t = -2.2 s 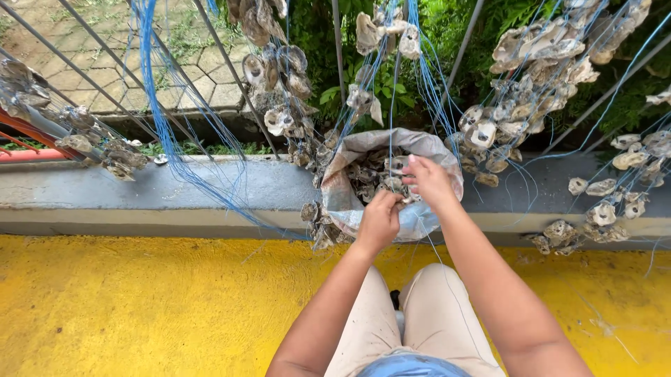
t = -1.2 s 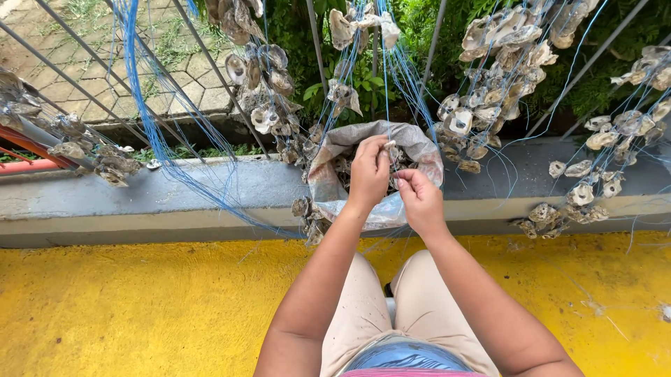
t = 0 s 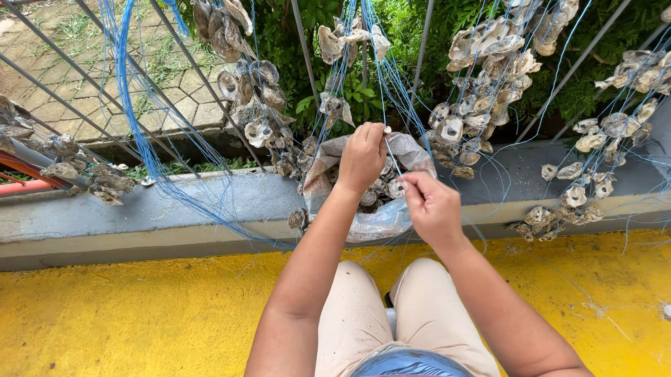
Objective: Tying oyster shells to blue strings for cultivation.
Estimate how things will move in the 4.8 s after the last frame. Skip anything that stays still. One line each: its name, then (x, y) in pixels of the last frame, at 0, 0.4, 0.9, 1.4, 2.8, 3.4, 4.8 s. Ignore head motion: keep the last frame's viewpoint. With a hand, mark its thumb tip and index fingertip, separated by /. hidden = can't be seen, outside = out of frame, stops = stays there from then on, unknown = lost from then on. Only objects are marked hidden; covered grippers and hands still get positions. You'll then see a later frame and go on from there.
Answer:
blue string: (394, 161) (379, 99) (369, 102) (365, 108) (383, 158) (391, 164) (382, 118)
pale oyster shell: (386, 131) (380, 128) (371, 124) hidden (373, 135) (383, 134) (380, 137)
left hand: (387, 135)/(383, 129) (381, 128)/(389, 137) (371, 123)/(384, 132) (367, 125)/(378, 133) (369, 128)/(381, 136) (380, 126)/(390, 134) (379, 134)/(385, 132)
right hand: (407, 180)/(402, 176) (394, 95)/(394, 92) (386, 101)/(383, 96) (375, 134)/(378, 133) (379, 143)/(384, 139) (392, 151)/(398, 147) (387, 155)/(386, 156)

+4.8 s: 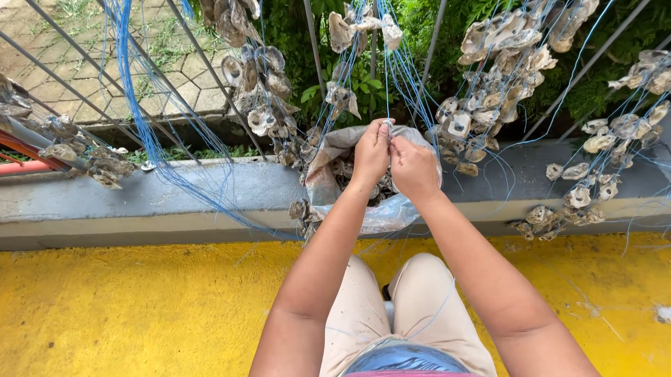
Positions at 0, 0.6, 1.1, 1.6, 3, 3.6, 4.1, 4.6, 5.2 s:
blue string: (388, 108) (387, 120) (391, 173) (400, 182) (399, 226) (393, 214) (483, 191) (509, 205) (385, 190)
pale oyster shell: (388, 126) (368, 142) (389, 130) (346, 128) stops
grey-beige oyster shell: hidden hidden hidden hidden (383, 190) (360, 188) (346, 180) (339, 175) (351, 182)
left hand: (385, 124)/(391, 123) (388, 132)/(393, 138) (381, 126)/(384, 137) (368, 219)/(357, 224) (374, 195)/(381, 173) (355, 178)/(360, 181) (340, 174)/(347, 177) (332, 169)/(339, 170) (354, 184)/(355, 164)
right hand: (392, 146)/(391, 147) (393, 163)/(390, 163) (401, 189)/(397, 185) (414, 202)/(408, 196) (392, 187)/(393, 195) (414, 229)/(409, 225) (657, 202)/(635, 202) (647, 181)/(639, 180) (404, 202)/(397, 200)

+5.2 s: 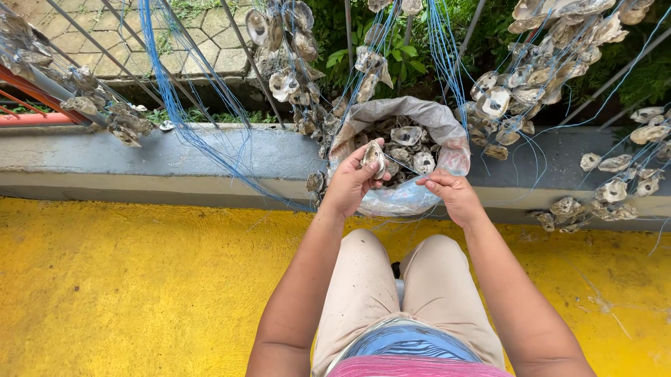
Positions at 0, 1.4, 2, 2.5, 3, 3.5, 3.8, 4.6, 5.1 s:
blue string: (407, 171) (410, 175) (408, 173) (409, 175) (405, 177) (409, 181) (433, 196) (408, 218) (405, 229)
grey-beige oyster shell: (373, 159) (377, 164) (369, 164) (369, 165) (376, 174) (415, 191) (416, 199) (396, 207) (402, 210)
left hand: (377, 162)/(379, 140) (378, 165)/(393, 149) (362, 171)/(387, 151) (365, 173)/(386, 151) (377, 174)/(394, 156) (413, 195)/(418, 188) (413, 201)/(416, 192) (393, 207)/(387, 182) (399, 212)/(401, 200)
right hand: (426, 184)/(419, 183) (429, 186)/(424, 185) (431, 186)/(425, 184) (431, 187)/(425, 185) (423, 188)/(417, 185) (411, 196)/(413, 165) (469, 187)/(461, 186) (414, 231)/(413, 219) (409, 241)/(408, 236)

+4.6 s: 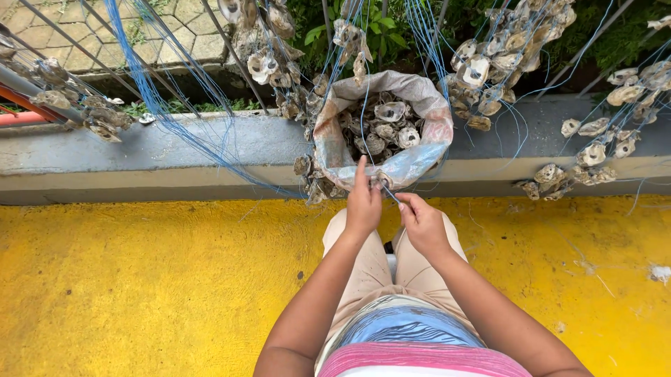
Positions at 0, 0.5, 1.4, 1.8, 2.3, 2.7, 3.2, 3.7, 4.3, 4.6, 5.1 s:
blue string: (392, 196) (391, 207) (398, 151) (397, 151) (408, 135) (397, 143) (394, 157) (399, 147) (403, 206) (389, 205) (391, 198)
grey-beige oyster shell: (380, 185) (387, 189) (393, 191) (388, 192) (395, 182) (395, 189) (394, 186) (395, 186) (385, 180) (361, 172) (385, 181)
left hand: (377, 186)/(369, 161) (384, 191)/(384, 178) (391, 181)/(390, 176) (388, 181)/(394, 177) (396, 179)/(398, 170) (396, 179)/(404, 176) (388, 175)/(391, 163) (390, 175)/(392, 166) (381, 173)/(384, 162) (358, 166)/(361, 156) (382, 180)/(382, 159)
right hand: (399, 208)/(398, 196) (395, 218)/(394, 214) (405, 160)/(406, 157) (398, 160)/(400, 157) (406, 144)/(407, 141) (404, 148)/(405, 145) (407, 153)/(404, 152) (403, 180)/(404, 176) (417, 265)/(402, 251) (434, 259)/(407, 256) (399, 206)/(397, 201)

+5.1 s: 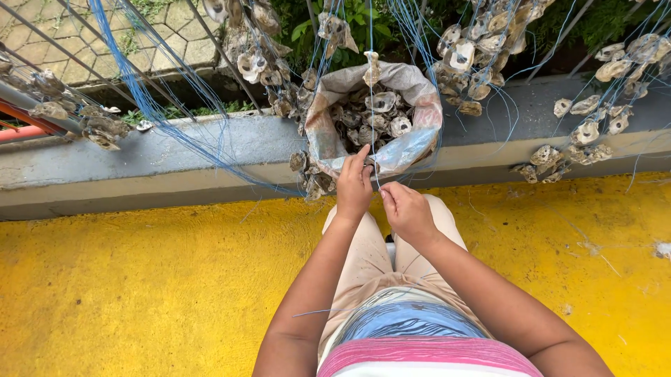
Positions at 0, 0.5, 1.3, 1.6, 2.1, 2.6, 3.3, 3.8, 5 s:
blue string: (377, 183) (383, 130) (399, 135) (396, 135) (392, 128) (390, 170) (500, 156) (448, 152) (511, 105)
grey-beige oyster shell: (371, 168) (388, 176) (404, 176) (406, 182) (402, 183) (353, 130) hidden hidden hidden
left hand: (368, 167)/(367, 146) (387, 176)/(390, 159) (400, 174)/(405, 163) (402, 170)/(409, 172) (397, 169)/(401, 173) (350, 123)/(355, 126) (338, 130)/(337, 127) (389, 102)/(398, 92) (384, 114)/(392, 104)
right hand: (385, 190)/(384, 186) (398, 205)/(398, 205) (418, 194)/(412, 204) (408, 200)/(406, 209) (398, 206)/(399, 211) (429, 210)/(421, 207) (611, 159)/(607, 157) (457, 161)/(446, 138) (472, 129)/(473, 112)

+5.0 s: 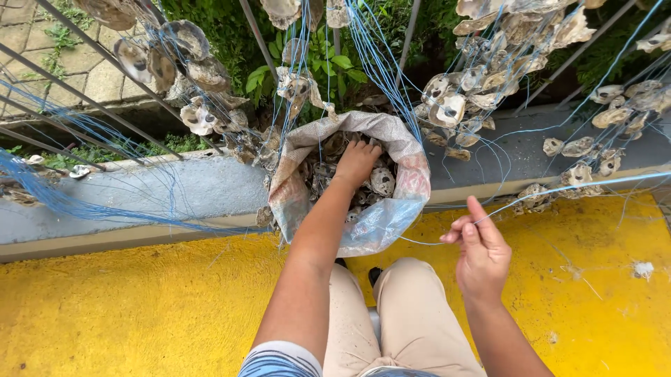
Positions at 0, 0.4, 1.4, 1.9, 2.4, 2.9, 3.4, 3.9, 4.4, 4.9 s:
blue string: (514, 202) (400, 245) (375, 264) (367, 257) (370, 278) (377, 292) (374, 319) (358, 260) (360, 260) (364, 296)
dark-rimmed oyster shell: hidden (326, 207) (332, 272) (336, 274) (368, 282) (362, 284) (367, 294) (369, 293) (370, 292) (351, 271)
left hand: (367, 162)/(376, 151) (324, 193)/(329, 174) (333, 275)/(328, 233) (340, 278)/(350, 252) (370, 275)/(376, 265) (355, 282)/(362, 269) (360, 289)/(366, 276) (361, 291)/(369, 278) (361, 291)/(369, 277) (349, 269)/(344, 247)
right hand: (468, 225)/(469, 202) (418, 245)/(411, 234) (385, 259)/(382, 257) (376, 254)/(373, 251) (370, 304)/(365, 301) (487, 266)/(499, 246) (379, 301)/(375, 285) (378, 302)/(376, 299) (377, 303)/(373, 299) (377, 306)/(374, 307)

